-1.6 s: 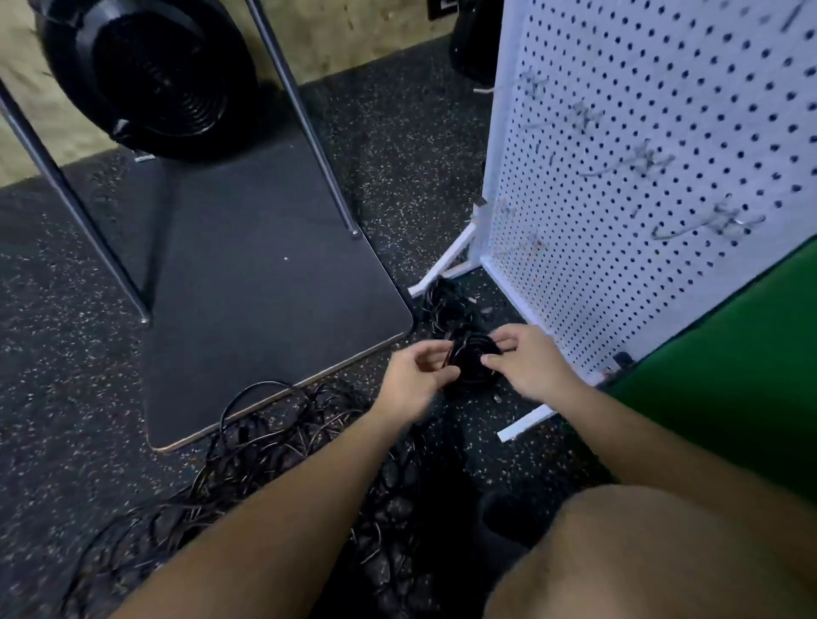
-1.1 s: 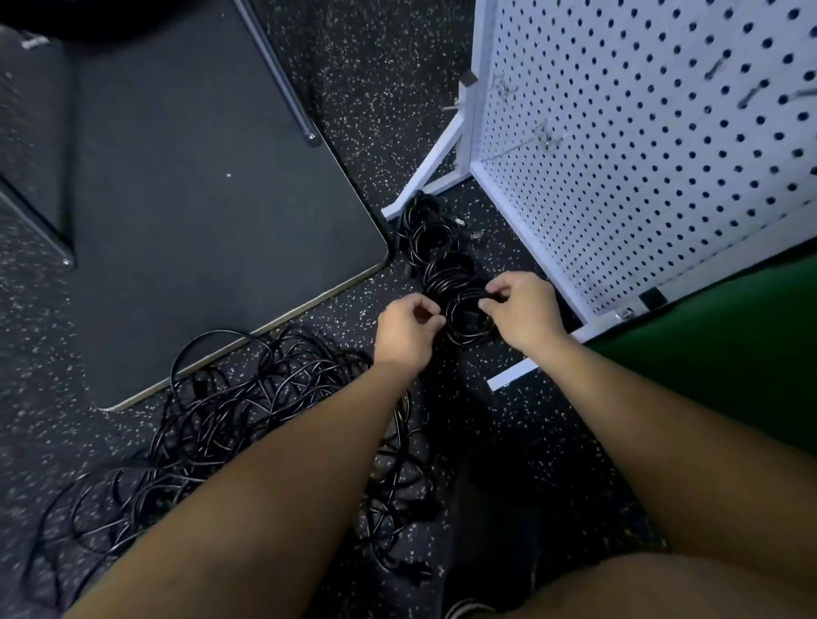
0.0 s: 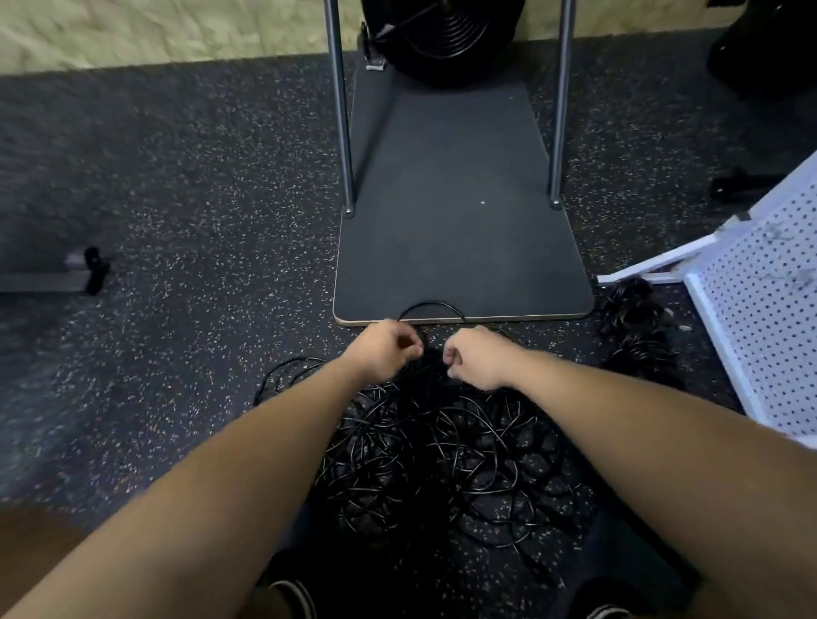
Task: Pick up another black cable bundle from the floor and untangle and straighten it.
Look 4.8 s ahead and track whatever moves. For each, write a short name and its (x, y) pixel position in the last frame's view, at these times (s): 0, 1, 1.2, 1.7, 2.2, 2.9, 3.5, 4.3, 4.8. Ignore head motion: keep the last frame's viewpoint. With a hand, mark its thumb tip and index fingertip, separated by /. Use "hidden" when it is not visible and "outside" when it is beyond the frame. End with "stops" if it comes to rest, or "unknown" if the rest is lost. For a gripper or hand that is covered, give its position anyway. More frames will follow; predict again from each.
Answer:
long black power cable with plug: (431, 306) (445, 290) (467, 187) (498, 86) (476, 143) (463, 124) (479, 167) (495, 168) (481, 185)
left hand: (420, 351)/(417, 354) (421, 309)/(432, 331) (440, 265)/(449, 252) (480, 176)/(452, 162) (478, 179)/(452, 144) (477, 91)/(480, 109) (484, 202)/(487, 216) (481, 172)/(471, 157) (441, 172)/(437, 178)
right hand: (452, 376)/(448, 370) (461, 287)/(474, 295) (501, 179)/(518, 202) (536, 69)/(544, 104) (495, 68)/(493, 102) (489, 241)/(474, 230) (547, 42)/(526, 75) (503, 123)/(493, 150) (507, 135)/(496, 166)

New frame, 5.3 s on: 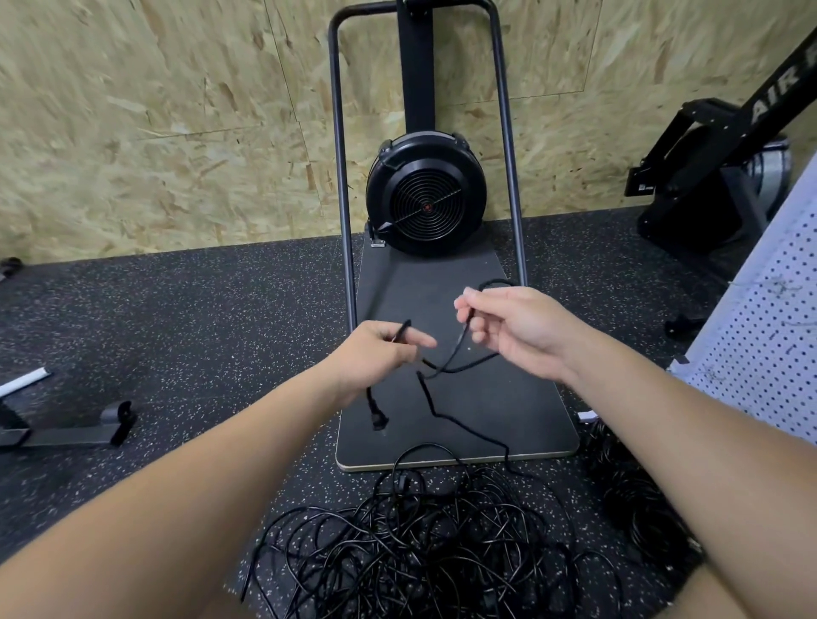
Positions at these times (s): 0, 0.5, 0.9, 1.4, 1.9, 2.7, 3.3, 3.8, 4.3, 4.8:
long black power cable with plug: (453, 354) (451, 348) (429, 350) (456, 347) (438, 338) (435, 351) (445, 351) (421, 345) (416, 354) (427, 355)
left hand: (411, 357)/(427, 348) (446, 346)/(448, 356) (408, 303)/(411, 314) (459, 370)/(466, 362) (419, 296)/(431, 315) (414, 351)/(420, 343) (441, 379)/(447, 377) (422, 294)/(422, 308) (411, 304)/(416, 288) (416, 334)/(423, 313)
right hand: (465, 300)/(455, 310) (483, 303)/(477, 321) (450, 414)/(439, 408) (463, 288)/(456, 291) (443, 339)/(448, 361) (450, 305)/(443, 315) (490, 281)/(476, 294) (423, 393)/(419, 370) (418, 378)/(399, 376) (444, 305)/(439, 316)

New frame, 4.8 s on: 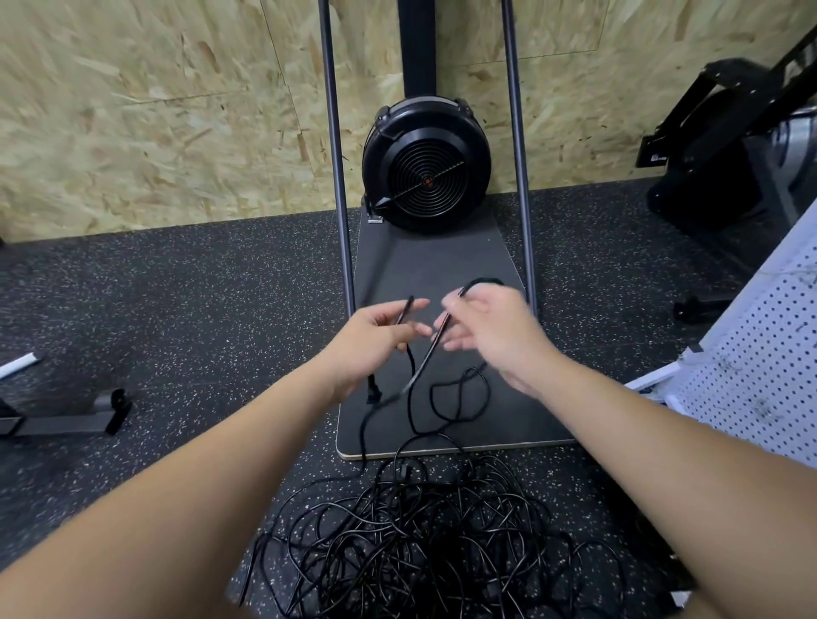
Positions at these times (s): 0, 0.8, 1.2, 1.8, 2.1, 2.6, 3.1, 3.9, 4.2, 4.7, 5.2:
long black power cable with plug: (431, 355) (428, 363) (424, 358) (440, 357) (449, 355) (447, 359) (436, 354) (439, 356) (430, 355) (425, 354) (470, 366)
left hand: (420, 332)/(427, 307) (424, 336)/(434, 332) (418, 307)/(425, 304) (424, 397)/(442, 374) (438, 383)/(435, 390) (452, 323)/(459, 338) (437, 321)/(442, 324) (445, 312)/(441, 314) (435, 301)/(431, 304) (430, 293)/(427, 302) (431, 366)/(461, 330)
right hand: (450, 300)/(445, 312) (501, 332)/(488, 317) (431, 424)/(423, 415) (476, 297)/(458, 291) (495, 255)/(482, 258) (436, 396)/(437, 392) (471, 309)/(454, 318) (436, 396)/(431, 389) (422, 399)/(418, 409) (417, 406)/(413, 399) (494, 279)/(473, 279)

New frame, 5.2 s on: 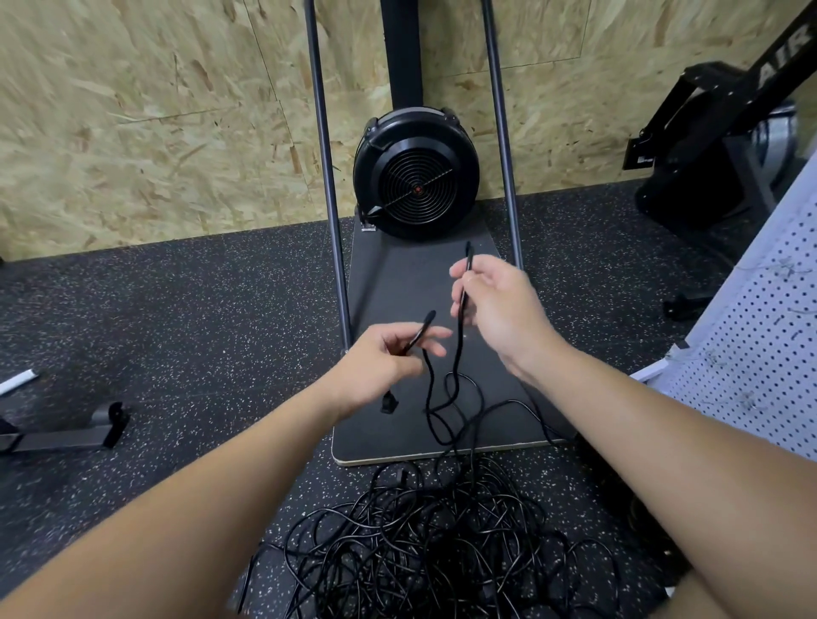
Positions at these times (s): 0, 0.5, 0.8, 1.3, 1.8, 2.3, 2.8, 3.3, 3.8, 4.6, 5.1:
long black power cable with plug: (453, 366) (445, 360) (440, 358) (433, 357) (448, 363) (429, 365) (451, 370) (478, 381) (425, 369) (445, 370) (448, 368)
left hand: (416, 368)/(444, 332) (442, 342)/(443, 338) (431, 303)/(424, 318) (420, 359)/(428, 344) (447, 386)/(446, 385) (428, 321)/(431, 336) (420, 310)/(424, 327) (466, 404)/(468, 393) (417, 319)/(411, 305) (417, 343)/(421, 338) (437, 357)/(442, 358)
right hand: (473, 282)/(452, 283) (488, 296)/(461, 283) (436, 380)/(425, 368) (458, 296)/(442, 306) (499, 249)/(481, 258) (437, 392)/(429, 384) (449, 319)/(435, 316) (500, 277)/(488, 271) (470, 349)/(443, 345) (460, 316)/(448, 307) (484, 266)/(471, 277)

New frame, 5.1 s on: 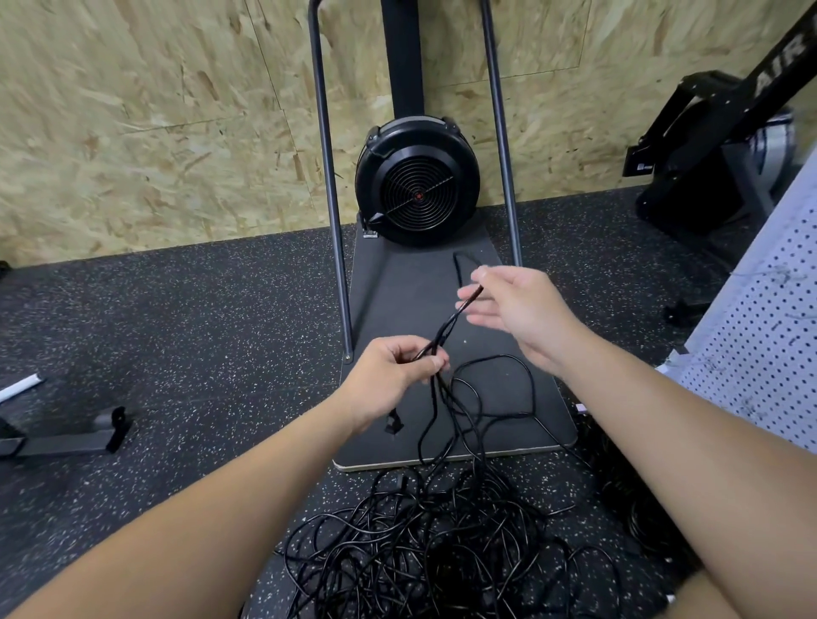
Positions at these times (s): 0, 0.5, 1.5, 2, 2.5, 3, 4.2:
left hand: (436, 362)/(441, 363) (399, 294)/(403, 301) (439, 348)/(444, 344) (401, 297)/(404, 305) (417, 339)/(418, 315) (428, 366)/(420, 385) (404, 355)/(392, 364)
right hand: (482, 272)/(470, 283) (440, 411)/(441, 387) (458, 306)/(447, 301) (455, 388)/(452, 395) (475, 301)/(460, 304) (493, 258)/(478, 276) (463, 331)/(462, 339)

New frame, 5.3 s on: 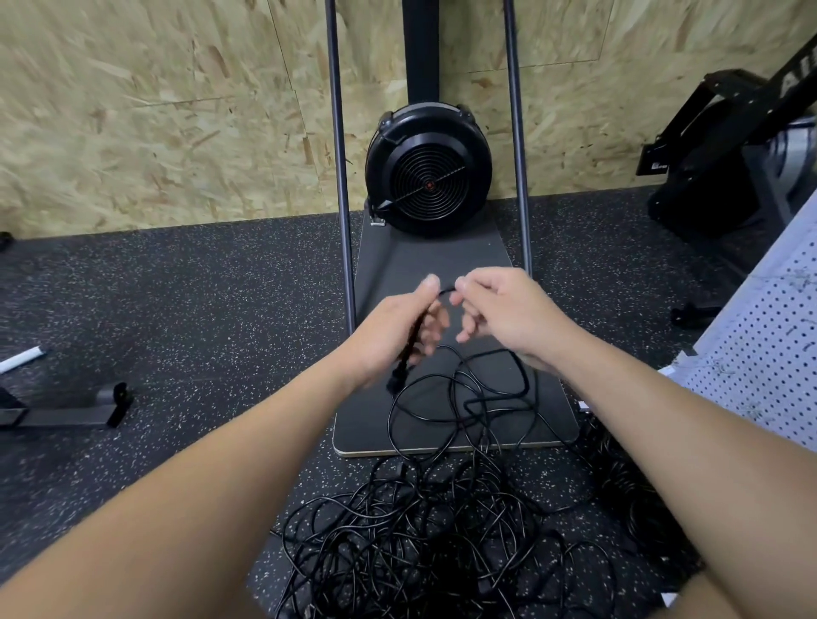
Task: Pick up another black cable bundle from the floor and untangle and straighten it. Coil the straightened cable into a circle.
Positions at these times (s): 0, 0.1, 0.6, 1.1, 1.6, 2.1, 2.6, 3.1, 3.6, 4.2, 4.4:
long black power cable with plug: (460, 370) (475, 367) (480, 358) (412, 352) (424, 364) (443, 345) (456, 340) (464, 337) (465, 330) (472, 354) (465, 349)
left hand: (438, 284)/(443, 331) (452, 315)/(459, 332) (484, 328)/(499, 347) (402, 255)/(405, 281) (419, 292)/(424, 325) (431, 295)/(443, 319) (432, 294)/(448, 327) (474, 348)/(467, 354) (468, 332)/(468, 341) (456, 382)/(496, 377) (487, 349)/(500, 362)
right hand: (461, 280)/(457, 309) (481, 256)/(472, 282) (477, 257)/(464, 276) (414, 358)/(419, 404) (427, 360)/(439, 360) (447, 345)/(465, 318) (469, 274)/(469, 293) (466, 282)/(479, 287) (473, 278)/(475, 308) (479, 249)/(491, 284) (462, 248)/(456, 278)

